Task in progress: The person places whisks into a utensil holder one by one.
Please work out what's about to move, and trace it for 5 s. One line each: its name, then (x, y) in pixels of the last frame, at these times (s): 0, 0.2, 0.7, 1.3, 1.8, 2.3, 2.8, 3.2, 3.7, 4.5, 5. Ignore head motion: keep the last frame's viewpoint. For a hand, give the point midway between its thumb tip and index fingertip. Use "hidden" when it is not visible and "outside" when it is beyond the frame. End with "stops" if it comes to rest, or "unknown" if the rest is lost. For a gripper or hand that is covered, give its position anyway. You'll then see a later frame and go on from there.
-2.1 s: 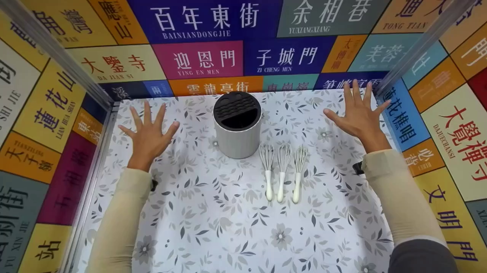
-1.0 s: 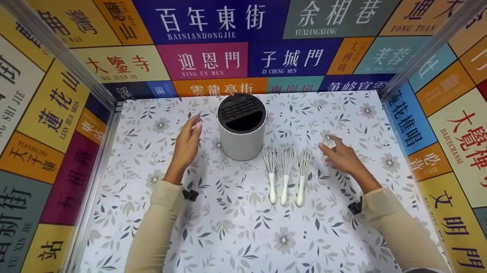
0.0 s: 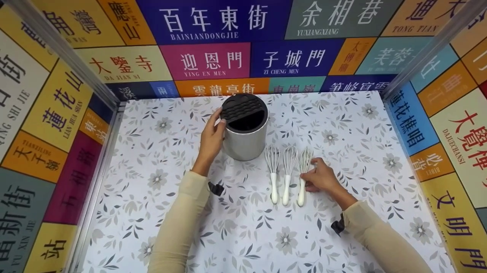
white wire whisk: (304, 176) (304, 176) (304, 167) (294, 146) (282, 127) (270, 106) (262, 90) (252, 95) (245, 106) (242, 117) (251, 122)
right hand: (309, 164) (310, 163) (311, 152) (302, 131) (290, 113) (279, 94) (271, 81) (260, 86) (252, 98) (244, 103) (255, 100)

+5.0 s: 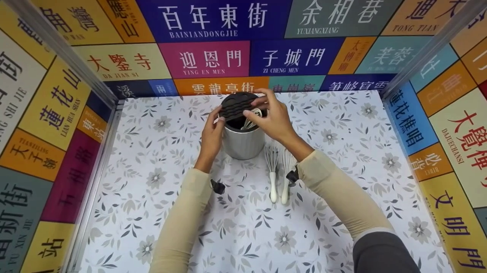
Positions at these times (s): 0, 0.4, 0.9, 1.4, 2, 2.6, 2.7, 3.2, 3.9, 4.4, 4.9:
white wire whisk: (287, 176) (287, 176) (287, 176) (287, 176) (287, 176) (287, 176) (287, 176) (286, 174) (286, 173) (287, 169) (288, 163)
right hand: (254, 99) (276, 97) (303, 106) (310, 129) (303, 145) (297, 157) (296, 159) (294, 160) (296, 159) (297, 153) (297, 145)

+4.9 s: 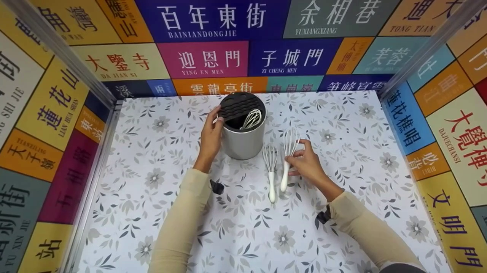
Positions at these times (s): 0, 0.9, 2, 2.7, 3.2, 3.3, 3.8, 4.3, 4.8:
white wire whisk: (288, 161) (284, 140) (266, 98) (243, 91) (238, 104) (238, 107) (241, 113) stops
right hand: (295, 145) (292, 125) (275, 84) (253, 78) (249, 86) (247, 90) (243, 100) (243, 107) (242, 109)

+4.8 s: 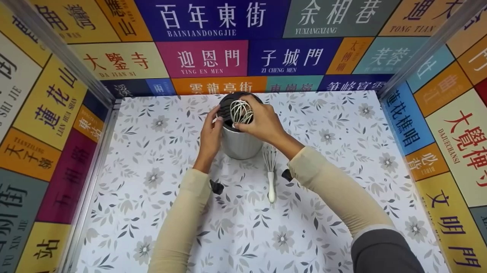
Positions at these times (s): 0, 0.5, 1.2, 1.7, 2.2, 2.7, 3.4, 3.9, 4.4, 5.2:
white wire whisk: (270, 173) (270, 173) (270, 173) (270, 173) (270, 173) (270, 173) (270, 173) (273, 173) (273, 170) (276, 160)
right hand: (242, 109) (251, 98) (282, 106) (285, 128) (281, 147) (277, 159) (274, 167) (276, 168) (277, 164) (279, 154)

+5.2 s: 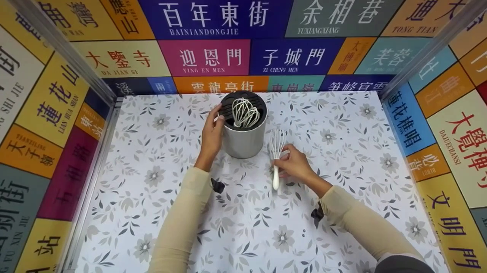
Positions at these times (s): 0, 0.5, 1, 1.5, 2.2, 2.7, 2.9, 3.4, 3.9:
white wire whisk: (277, 159) (279, 144) (279, 114) (274, 85) (266, 86) (263, 95) (261, 98) (259, 102) (258, 103)
right hand: (280, 154) (284, 137) (282, 110) (278, 82) (269, 82) (267, 88) stops

